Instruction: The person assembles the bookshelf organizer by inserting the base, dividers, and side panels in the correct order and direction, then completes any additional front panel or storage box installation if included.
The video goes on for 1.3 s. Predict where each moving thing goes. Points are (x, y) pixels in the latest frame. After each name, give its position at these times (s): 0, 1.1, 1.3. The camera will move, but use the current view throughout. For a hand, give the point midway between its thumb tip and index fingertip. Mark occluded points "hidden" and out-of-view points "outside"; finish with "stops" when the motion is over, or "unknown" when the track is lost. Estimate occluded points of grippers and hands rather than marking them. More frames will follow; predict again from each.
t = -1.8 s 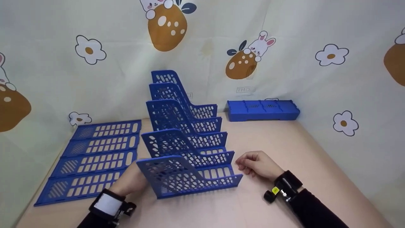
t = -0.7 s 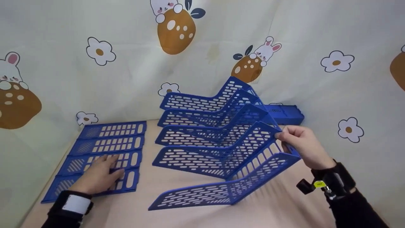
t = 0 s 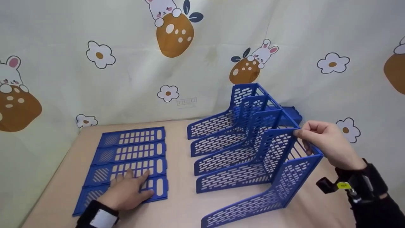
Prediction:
blue perforated divider rack assembly: (256, 152) (277, 154) (277, 154)
flat blue slotted base panel: (127, 165) (166, 175) hidden
left hand: (150, 183) (183, 190) unknown
right hand: (298, 138) (328, 87) unknown

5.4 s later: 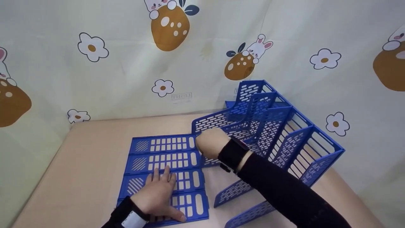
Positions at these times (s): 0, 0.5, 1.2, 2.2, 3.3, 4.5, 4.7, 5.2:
blue perforated divider rack assembly: (265, 144) (264, 145) (262, 146) (258, 147) (257, 147) (260, 146) (261, 146) (251, 145)
right hand: (202, 153) (200, 164) (206, 170) (205, 172) (209, 201) unknown

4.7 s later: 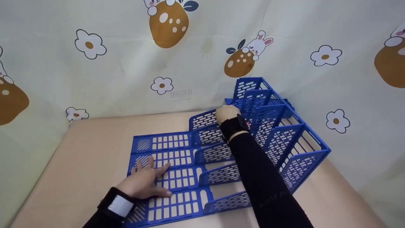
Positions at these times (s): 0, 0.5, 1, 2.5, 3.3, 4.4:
blue perforated divider rack assembly: (261, 143) (251, 143) (251, 140) (250, 137) (246, 142) (247, 142)
flat blue slotted base panel: (168, 171) (167, 171) (171, 170) (179, 167) stops
left hand: (169, 180) (169, 180) (170, 179) (171, 181) (172, 181) (137, 199)
right hand: (219, 119) (207, 120) (195, 127) (216, 165) (204, 168) (278, 178)

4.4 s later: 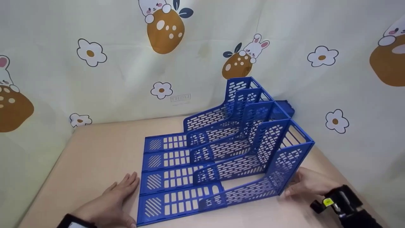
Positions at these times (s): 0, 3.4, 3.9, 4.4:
blue perforated divider rack assembly: (246, 144) hidden hidden (227, 146)
left hand: (138, 202) (140, 194) (141, 193) (142, 199)

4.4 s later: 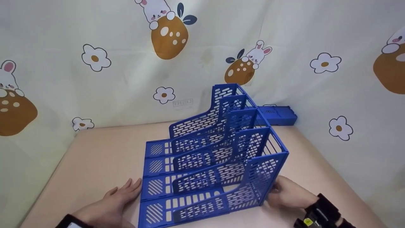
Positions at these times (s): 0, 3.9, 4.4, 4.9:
blue perforated divider rack assembly: (229, 152) hidden hidden (223, 157)
left hand: (143, 204) (145, 194) (145, 194) (148, 208)

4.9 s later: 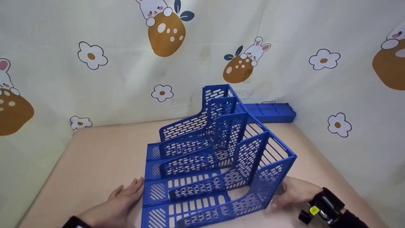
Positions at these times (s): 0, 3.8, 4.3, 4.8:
blue perforated divider rack assembly: (221, 155) hidden hidden (211, 160)
left hand: (146, 207) (148, 193) (148, 199) (149, 208)

